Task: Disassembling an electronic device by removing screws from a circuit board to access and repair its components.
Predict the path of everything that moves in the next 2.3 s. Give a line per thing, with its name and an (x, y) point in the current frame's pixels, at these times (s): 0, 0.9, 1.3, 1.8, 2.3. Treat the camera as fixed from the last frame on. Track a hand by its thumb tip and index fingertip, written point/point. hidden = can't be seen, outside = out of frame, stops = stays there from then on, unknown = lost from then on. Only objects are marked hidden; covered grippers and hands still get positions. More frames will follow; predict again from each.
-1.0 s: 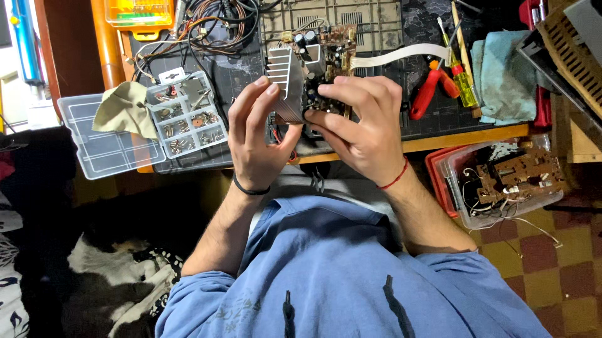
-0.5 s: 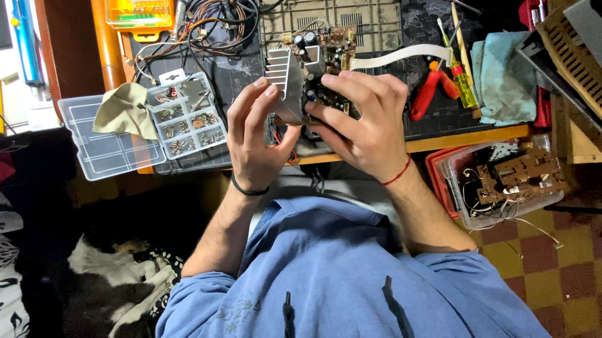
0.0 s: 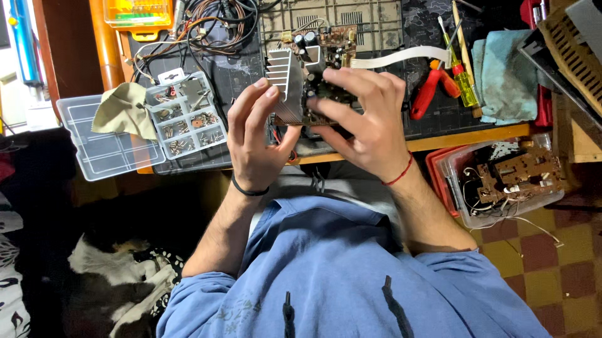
right hand: (308, 125)/(314, 101) (300, 127)/(311, 105) (303, 121)/(308, 105) (310, 112)/(318, 102) (311, 110)/(315, 103)

